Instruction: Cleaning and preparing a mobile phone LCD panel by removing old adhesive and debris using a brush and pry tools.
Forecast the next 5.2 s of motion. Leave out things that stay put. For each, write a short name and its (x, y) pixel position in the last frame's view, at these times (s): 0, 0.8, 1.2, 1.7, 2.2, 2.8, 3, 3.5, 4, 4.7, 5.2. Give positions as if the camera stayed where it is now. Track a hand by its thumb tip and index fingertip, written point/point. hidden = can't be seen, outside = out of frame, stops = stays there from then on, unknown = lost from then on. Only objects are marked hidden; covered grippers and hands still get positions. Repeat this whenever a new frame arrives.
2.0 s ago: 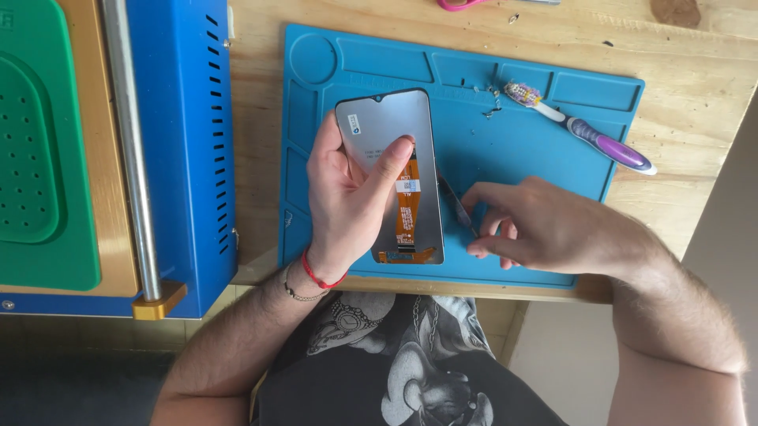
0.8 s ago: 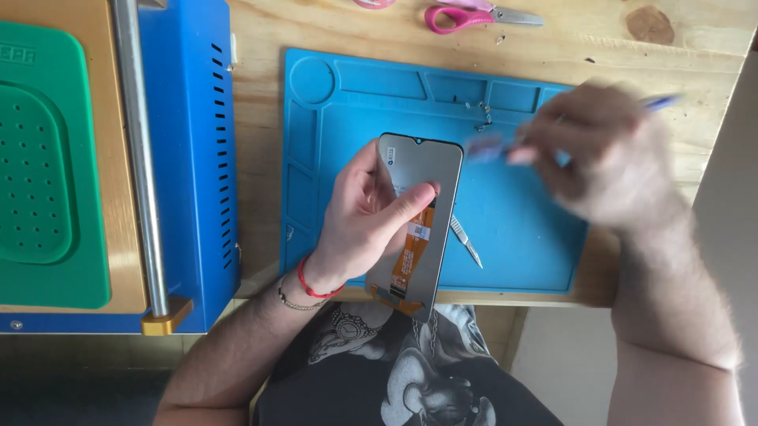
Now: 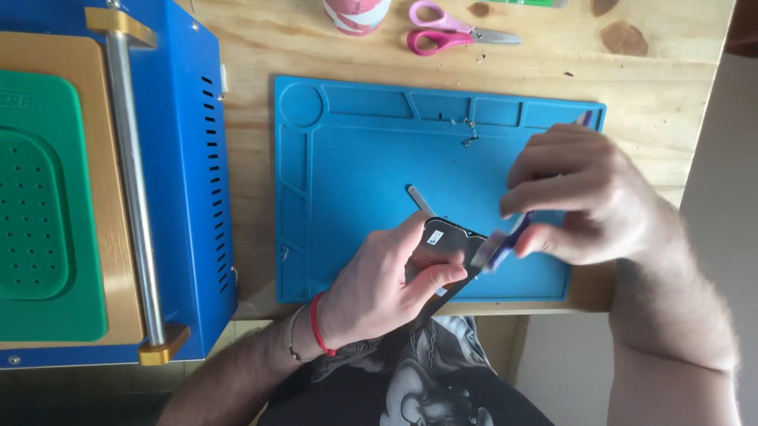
phone LCD panel with orange flex cable: (438, 272) (448, 278) (427, 271) (423, 275) (408, 259) (402, 234) (423, 210) (473, 256) (423, 203) (438, 241) (433, 271)
purple and white toothbrush: (535, 195) (559, 181) (597, 131) (554, 152) (493, 224) (543, 268) (560, 233) (634, 141) (562, 154) (575, 192) (568, 160)
left hand: (463, 275)/(438, 247) (467, 287)/(428, 267) (452, 275)/(417, 249) (444, 276)/(396, 253) (427, 242)/(409, 212) (398, 226)/(377, 213) (340, 238)/(368, 185) (479, 276)/(477, 239) (445, 218)/(428, 174) (458, 263)/(454, 205) (442, 265)/(458, 247)
right hand: (520, 231)/(510, 209) (512, 214)/(509, 194) (518, 196)/(517, 187) (518, 210)/(505, 187) (477, 278)/(474, 241) (502, 322)/(475, 249) (486, 259)/(500, 261) (656, 189)/(528, 158) (495, 242)/(532, 204) (531, 249)/(553, 206) (541, 185)/(545, 174)

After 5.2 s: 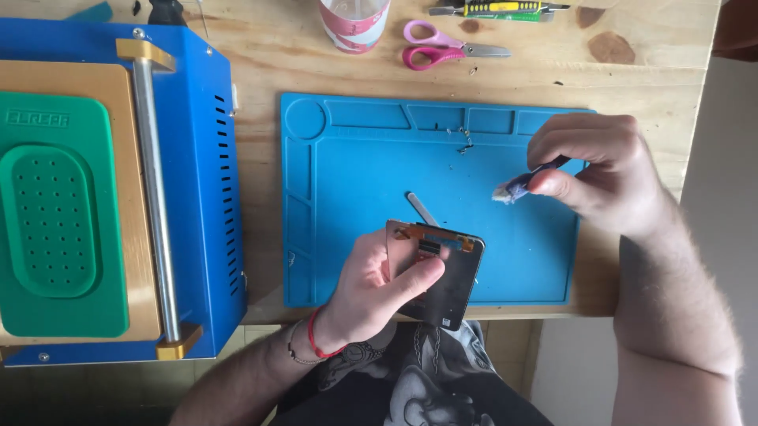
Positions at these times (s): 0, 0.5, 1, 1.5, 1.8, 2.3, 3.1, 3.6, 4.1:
phone LCD panel with orange flex cable: (431, 272) (441, 282) (444, 287) (444, 283) (440, 287) (424, 286) (382, 270) (436, 277) (440, 282)
purple and white toothbrush: (557, 163) (539, 190) (545, 214) (549, 201) (569, 136) (562, 123) stops
metal scalpel: (438, 233) (438, 233) (438, 233) (438, 233) (438, 233) (438, 233) (481, 184) (573, 125) (562, 157)
left hand: (439, 265)/(455, 249) (458, 265)/(466, 253) (463, 287)/(465, 273) (459, 284)/(464, 253) (451, 281)/(458, 260) (437, 278)/(446, 255) (395, 254)/(396, 233) (453, 266)/(461, 248) (460, 276)/(464, 269)
right hand: (532, 187)/(538, 177) (521, 234)/(509, 217) (517, 240)/(510, 237) (499, 232)/(500, 226) (507, 145)/(502, 150) (482, 166)/(510, 156) (486, 211)/(474, 212) (502, 190)/(509, 175) (491, 225)/(489, 215)

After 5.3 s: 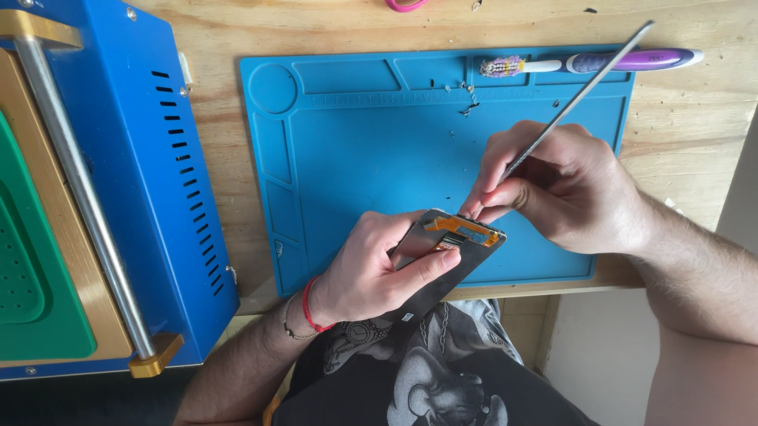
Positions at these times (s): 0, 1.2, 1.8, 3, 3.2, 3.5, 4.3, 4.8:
metal scalpel: (563, 117) (549, 116) (549, 120) (555, 119) (553, 125) (538, 128) (528, 122) (538, 114)
left hand: (455, 255)/(453, 248) (456, 250)/(444, 250) (455, 251)/(450, 239) (455, 250)/(455, 237) (456, 251)/(456, 240) (455, 250)/(441, 249) (454, 254)/(457, 233) (448, 247)/(449, 236)

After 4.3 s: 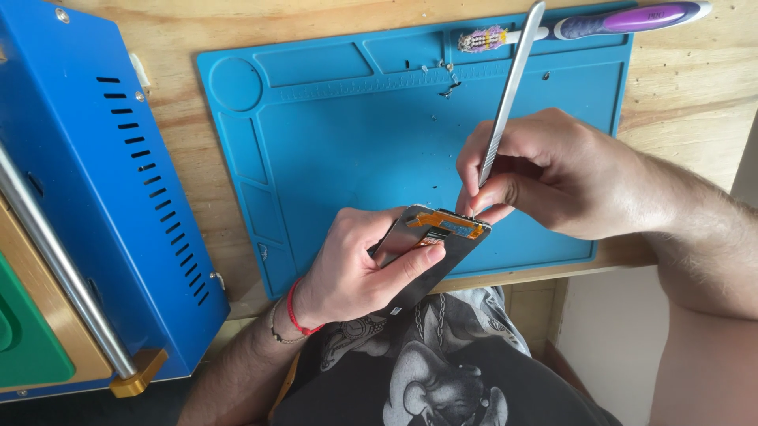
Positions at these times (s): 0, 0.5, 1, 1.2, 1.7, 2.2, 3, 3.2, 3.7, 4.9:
metal scalpel: (506, 106) (517, 98) (542, 99) (538, 99) (534, 99) (536, 99) (534, 99) (545, 102) (546, 106) (529, 105)
left hand: (439, 250)/(444, 227) (433, 245)/(435, 231) (434, 243)/(427, 240) (434, 244)/(431, 236) (433, 243)/(419, 247) (433, 244)/(420, 248) (432, 244)/(413, 253) (434, 245)/(411, 253) (437, 247)/(420, 253) (436, 249)/(438, 240)

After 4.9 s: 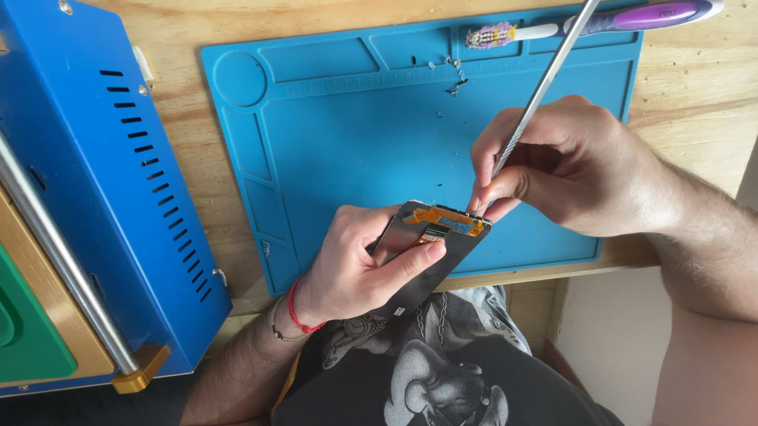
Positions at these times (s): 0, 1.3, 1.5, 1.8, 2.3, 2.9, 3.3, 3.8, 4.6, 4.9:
phone LCD panel with orange flex cable: (424, 256) (424, 253) (423, 253) (422, 252) (424, 254) (417, 252) (414, 250) stops
metal scalpel: (537, 101) (539, 97) (537, 96) (526, 100) (532, 96) (531, 94) (555, 91) (552, 87) (571, 88) (495, 69)
left hand: (440, 246)/(441, 238) (441, 244)/(429, 247) (441, 244)/(434, 244) (439, 244)/(439, 235) (440, 243)/(436, 242) (433, 240)/(411, 249) (428, 234)/(431, 228) (428, 231)/(434, 209) (429, 229)/(367, 257) (423, 230)/(424, 217)
right hand: (481, 182)/(487, 189) (477, 183)/(484, 181) (477, 184)/(483, 184) (484, 182)/(487, 187) (481, 181)/(488, 180) (493, 179)/(493, 176) (490, 178)/(493, 170) (491, 165)/(497, 160) (493, 170)/(497, 163) (501, 143)/(495, 141)

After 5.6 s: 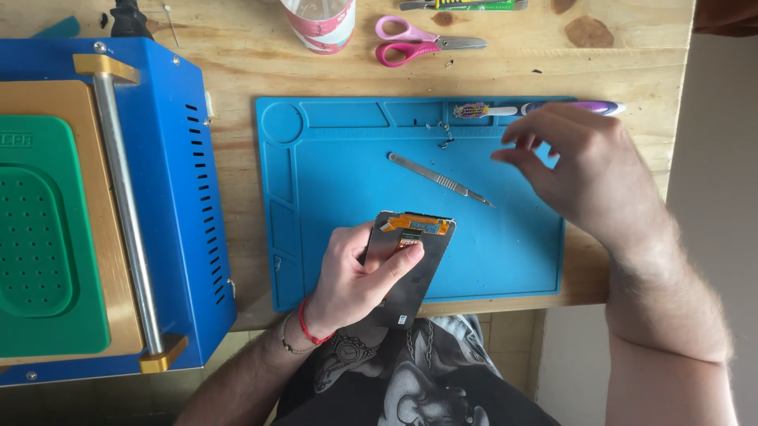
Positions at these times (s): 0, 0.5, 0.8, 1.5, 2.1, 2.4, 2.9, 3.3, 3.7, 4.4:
phone LCD panel with orange flex cable: (400, 270) (395, 264) (388, 274) (425, 282) (428, 294) (441, 296) (426, 298) (421, 298) (420, 291) (428, 298)
purple and white toothbrush: (539, 109) (507, 197) (507, 192) (505, 182) (505, 211) (523, 196) (501, 252) (557, 98) (510, 236) (532, 174)
left hand: (417, 250)/(423, 241) (412, 246)/(398, 262) (403, 254)/(412, 233) (442, 275)/(425, 278) (442, 288)/(455, 267) (454, 296)/(461, 282) (452, 291)/(430, 303) (441, 286)/(447, 276) (444, 282)/(423, 292) (448, 287)/(451, 275)
right hand: (497, 158)/(507, 149) (516, 173)/(485, 189) (506, 169)/(486, 184) (508, 171)/(477, 194) (511, 193)/(490, 209) (520, 237)/(478, 220) (472, 240)/(469, 251) (537, 100)/(537, 101) (471, 251)/(461, 250) (483, 173)/(501, 165)

